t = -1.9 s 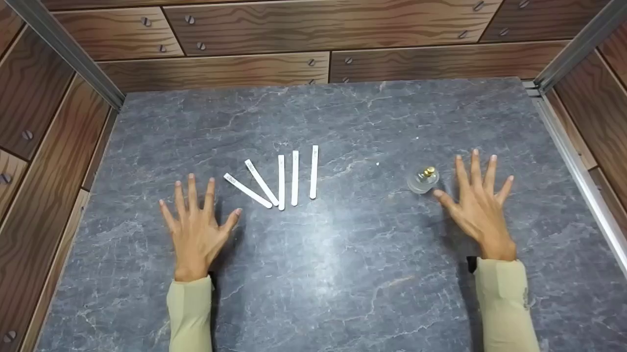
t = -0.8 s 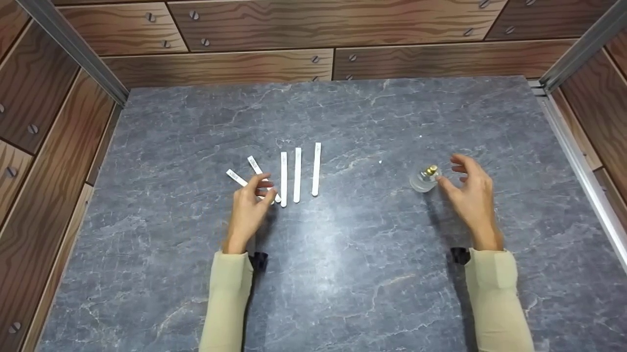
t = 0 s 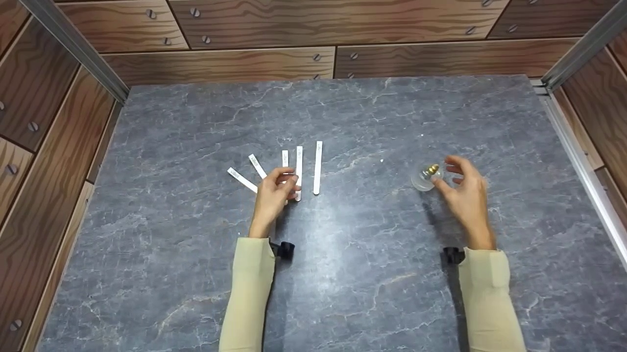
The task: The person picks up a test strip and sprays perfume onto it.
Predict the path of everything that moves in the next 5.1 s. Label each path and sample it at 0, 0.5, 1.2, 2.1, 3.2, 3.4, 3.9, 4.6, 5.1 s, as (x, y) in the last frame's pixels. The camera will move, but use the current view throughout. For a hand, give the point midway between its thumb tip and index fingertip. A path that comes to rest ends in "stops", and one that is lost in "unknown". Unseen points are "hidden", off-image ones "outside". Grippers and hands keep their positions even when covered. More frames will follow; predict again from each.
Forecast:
white paper test strip: (317, 167) (317, 167) (317, 167) (319, 165) (335, 174) (336, 175) (339, 171) (327, 167) (326, 167)
left hand: (305, 180) (314, 180) (320, 182) (325, 185) (322, 186) (324, 188) (329, 189) stops

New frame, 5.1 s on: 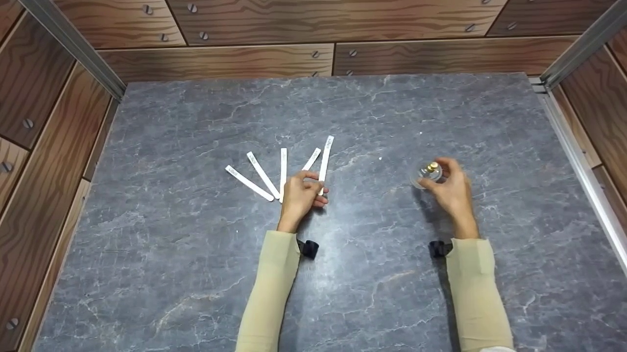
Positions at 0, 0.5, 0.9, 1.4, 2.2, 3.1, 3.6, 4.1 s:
white paper test strip: (324, 164) (325, 165) (328, 167) (331, 167) (332, 169) (337, 172) (341, 174) (351, 175)
left hand: (331, 186) (332, 188) (334, 189) (337, 189) (338, 190) (340, 193) (344, 194) (354, 195)
right hand: (434, 175) (431, 176) (426, 175) (426, 172) (425, 170) (420, 171) (414, 174) (412, 175)

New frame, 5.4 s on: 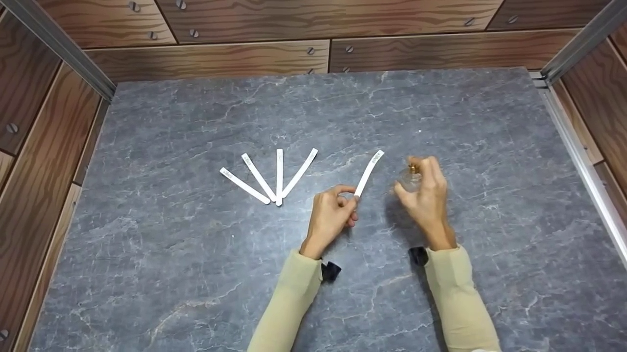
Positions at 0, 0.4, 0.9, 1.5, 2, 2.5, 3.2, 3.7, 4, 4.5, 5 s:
clear glass perfume bottle with gold nozzle: (412, 181) (414, 181) (418, 178) (418, 178) (417, 179) (422, 177) (428, 176) stops
white paper test strip: (364, 177) (364, 177) (364, 176) (363, 176) (362, 174) (359, 174) (355, 165) (360, 159) (366, 155) (373, 152) (380, 141)
left hand: (366, 200) (365, 200) (365, 199) (365, 198) (363, 197) (361, 196) (358, 187) (364, 178) (368, 175) (375, 169) (381, 160)
right hand: (410, 177) (412, 178) (417, 173) (417, 173) (417, 174) (422, 171) (426, 169) stops

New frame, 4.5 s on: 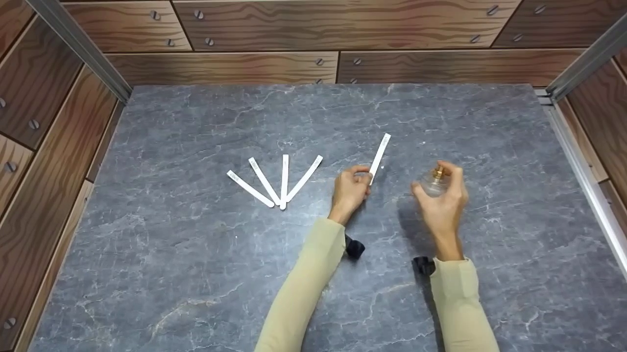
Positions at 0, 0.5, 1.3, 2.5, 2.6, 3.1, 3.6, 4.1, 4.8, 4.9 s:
white paper test strip: (377, 160) (384, 151) (382, 147) (384, 138) stops
left hand: (378, 177) (385, 169) (386, 163) (368, 166) (366, 166) (353, 171) (338, 175) (319, 174) (306, 176) (305, 176)

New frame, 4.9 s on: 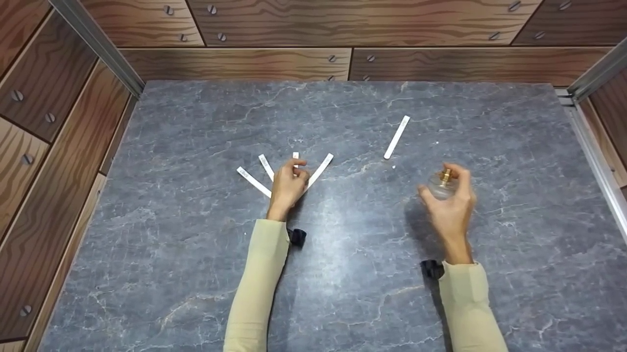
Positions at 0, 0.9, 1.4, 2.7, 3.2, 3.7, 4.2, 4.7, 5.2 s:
clear glass perfume bottle with gold nozzle: (442, 186) (443, 186) (444, 185) (444, 186) (442, 185) (440, 185) (440, 185) (431, 189) (422, 194)
white paper test strip: (315, 176) (315, 176) (315, 175) (331, 175) (343, 180) (344, 185) (356, 194) (357, 185) (365, 187)
left hand: (315, 174) (312, 181) (313, 186) (326, 187) (342, 193) (351, 195) (362, 202) (363, 201) (367, 201)
right hand: (438, 181) (439, 181) (439, 181) (440, 181) (439, 182) (436, 181) (435, 181) (425, 185) (418, 190)

